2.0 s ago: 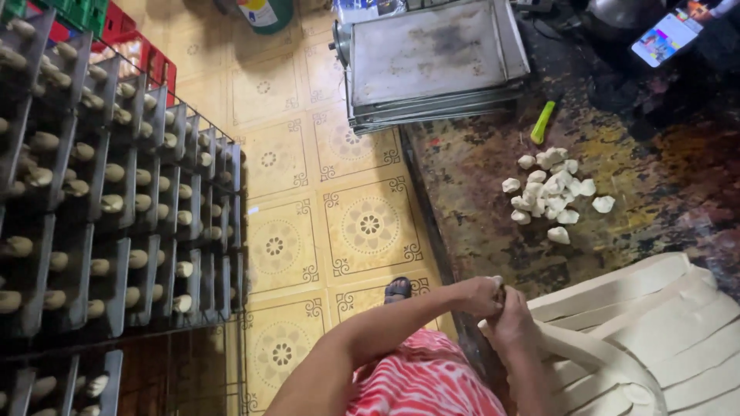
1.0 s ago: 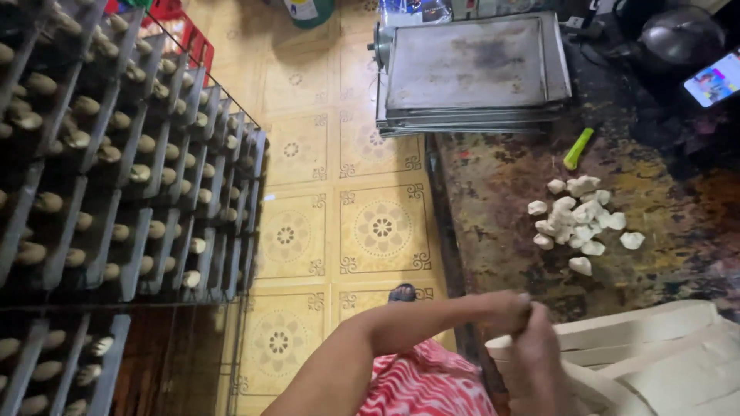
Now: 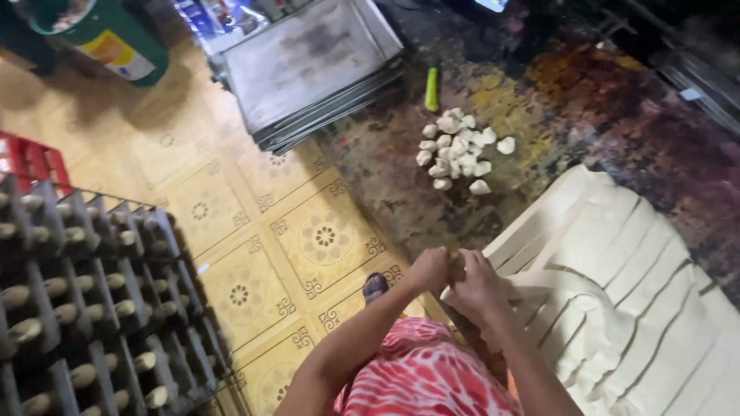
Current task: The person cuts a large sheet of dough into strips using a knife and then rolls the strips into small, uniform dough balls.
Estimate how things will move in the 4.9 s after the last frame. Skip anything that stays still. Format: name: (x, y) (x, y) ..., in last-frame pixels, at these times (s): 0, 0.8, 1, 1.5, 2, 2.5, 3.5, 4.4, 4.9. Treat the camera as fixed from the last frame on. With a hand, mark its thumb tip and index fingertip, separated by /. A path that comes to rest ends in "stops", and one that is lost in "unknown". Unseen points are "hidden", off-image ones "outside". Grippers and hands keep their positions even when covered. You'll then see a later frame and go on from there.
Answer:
long dough strip: (561, 283) (577, 283) (568, 292) (570, 298) (571, 292) (569, 295) (571, 295) (559, 303) (591, 315)
left hand: (456, 273)/(452, 264) (466, 244)/(460, 223) (459, 260)/(448, 267) (452, 225)/(446, 206) (466, 249)/(453, 260) (462, 269)/(459, 260) (469, 262)/(456, 270) (441, 276)/(437, 270) (463, 239)/(466, 228)
right hand: (458, 284)/(460, 252) (460, 247)/(464, 244) (462, 282)/(465, 261) (455, 277)/(456, 271) (464, 279)/(467, 277) (456, 285)/(462, 262) (467, 286)/(473, 264) (467, 291)/(468, 288) (481, 260)/(484, 265)

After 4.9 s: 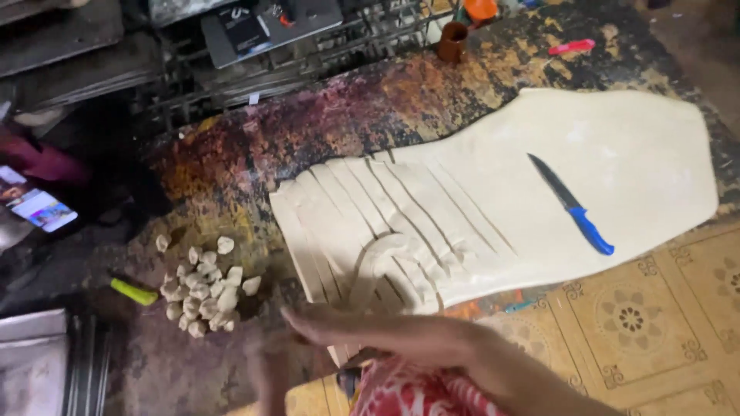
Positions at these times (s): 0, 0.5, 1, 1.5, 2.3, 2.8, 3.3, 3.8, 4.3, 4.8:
long dough strip: (373, 258) (371, 263) (369, 271) (364, 291) (363, 293) (367, 289) (375, 285) (375, 300) (377, 281) (366, 299)
left hand: (282, 334)/(274, 325) (285, 341)/(293, 355) (310, 337)/(312, 345) (257, 340)/(229, 341) (261, 336)/(231, 332) (288, 331)/(302, 350) (324, 341)/(315, 344) (254, 332)/(228, 337) (308, 325)/(317, 340) (347, 343)/(315, 328)
right hand: (296, 337)/(302, 336) (314, 359)/(323, 361) (323, 349)/(311, 339) (299, 362)/(300, 343) (300, 360)/(289, 341) (321, 351)/(324, 345) (331, 350)/(307, 336) (308, 353)/(314, 340) (336, 343)/(338, 338) (322, 343)/(324, 337)

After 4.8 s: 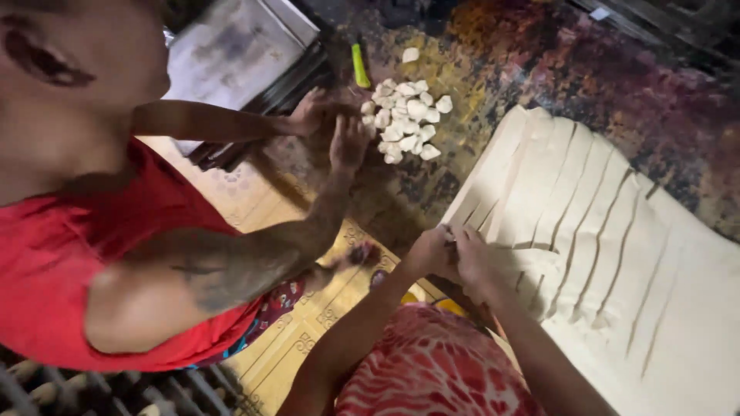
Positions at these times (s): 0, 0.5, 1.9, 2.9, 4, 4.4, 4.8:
long dough strip: (518, 260) (529, 269) (516, 264) (511, 267) (512, 267) (499, 293) (501, 264)
left hand: (464, 265)/(452, 230) (446, 207)/(431, 206) (458, 232)/(450, 247) (456, 233)/(447, 249) (465, 235)/(452, 251) (453, 195)/(426, 172) (457, 240)/(451, 250)
right hand: (459, 245)/(457, 243) (458, 264)/(459, 253) (451, 263)/(451, 249) (459, 264)/(456, 260) (465, 272)/(463, 261) (454, 260)/(461, 251) (467, 272)/(462, 253)

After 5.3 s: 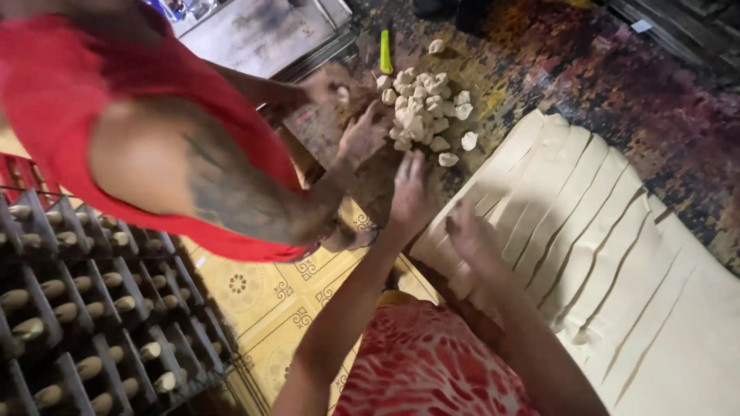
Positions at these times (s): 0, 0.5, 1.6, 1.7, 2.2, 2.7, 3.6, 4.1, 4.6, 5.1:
long dough strip: (465, 275) (454, 245) (466, 285) (472, 274) (454, 254) (460, 288) (454, 256) (454, 255) (439, 268) hidden
left hand: (440, 185)/(421, 163) (444, 220)/(436, 233) (442, 177)/(426, 160) (448, 202)/(439, 180) (456, 227)/(442, 239) (454, 249)/(452, 232) (454, 270)/(443, 244) (453, 229)/(447, 242) (453, 267)/(450, 261) (489, 251)/(489, 241)
right hand: (442, 237)/(447, 216) (430, 248)/(441, 247) (428, 236)/(435, 235) (449, 212)/(460, 218) (453, 255)/(451, 253) (449, 253)/(457, 231) (456, 239)/(443, 242) (444, 259)/(452, 268) (486, 248)/(492, 251) (544, 262)/(546, 255)

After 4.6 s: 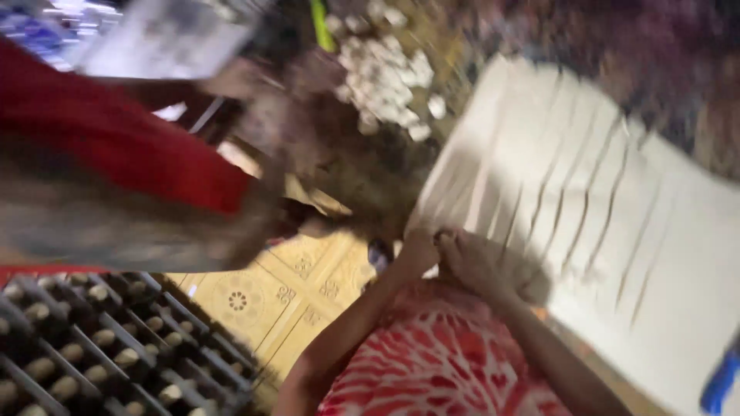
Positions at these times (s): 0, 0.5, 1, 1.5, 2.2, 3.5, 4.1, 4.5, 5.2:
long dough strip: (491, 162) (491, 162) (521, 124) (513, 113) (466, 180) (407, 217) (445, 241) (562, 225) (562, 218)
left hand: (451, 243)/(446, 238) (483, 218)/(479, 208) (543, 75)/(534, 50) (512, 148)/(504, 136) (410, 229)/(409, 216) (351, 247)/(335, 238) (353, 244)/(352, 233) (415, 245)/(415, 252) (424, 209)/(399, 171)
right hand: (480, 218)/(485, 218) (538, 215)/(539, 207) (563, 71)/(566, 50) (536, 82)/(532, 62) (413, 230)/(410, 202) (430, 226)/(454, 204) (479, 264)/(480, 236) (444, 238)/(444, 184) (413, 224)/(425, 226)

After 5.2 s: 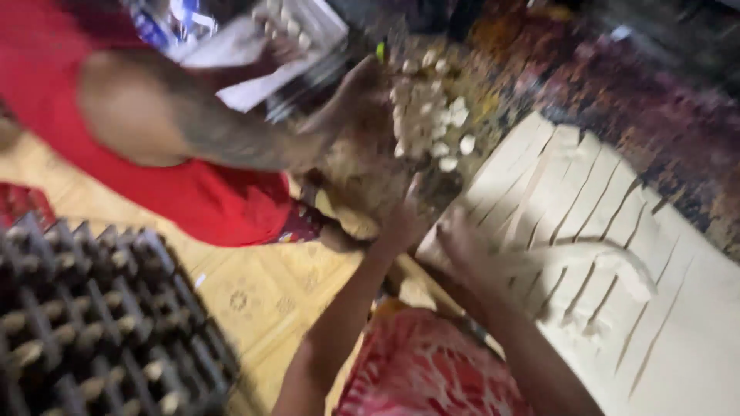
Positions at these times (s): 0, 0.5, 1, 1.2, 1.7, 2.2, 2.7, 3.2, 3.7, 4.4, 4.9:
long dough strip: (564, 254) (561, 258) (567, 258) (560, 259) (565, 263) (568, 259) (568, 262) (569, 260) (573, 260) (575, 267) (585, 261)
small dough piece: hidden hidden hidden (429, 250) (418, 175) stops
left hand: (437, 224)/(422, 188) (430, 248)/(425, 259) (437, 244)/(427, 230) (433, 245)/(425, 256) (429, 213)/(417, 189) (437, 239)/(430, 253) (447, 253)/(444, 245) (436, 210)/(429, 213) (455, 239)/(446, 254) (458, 242)/(451, 254) (459, 216)/(444, 193)
right hand: (425, 238)/(436, 242) (423, 271)/(430, 258) (437, 225)/(432, 234) (434, 272)/(437, 250) (423, 261)/(428, 260) (432, 272)/(442, 266) (445, 269)/(446, 242) (443, 265)/(454, 251) (448, 268)/(453, 260) (447, 273)/(459, 257) (458, 257)/(465, 238)

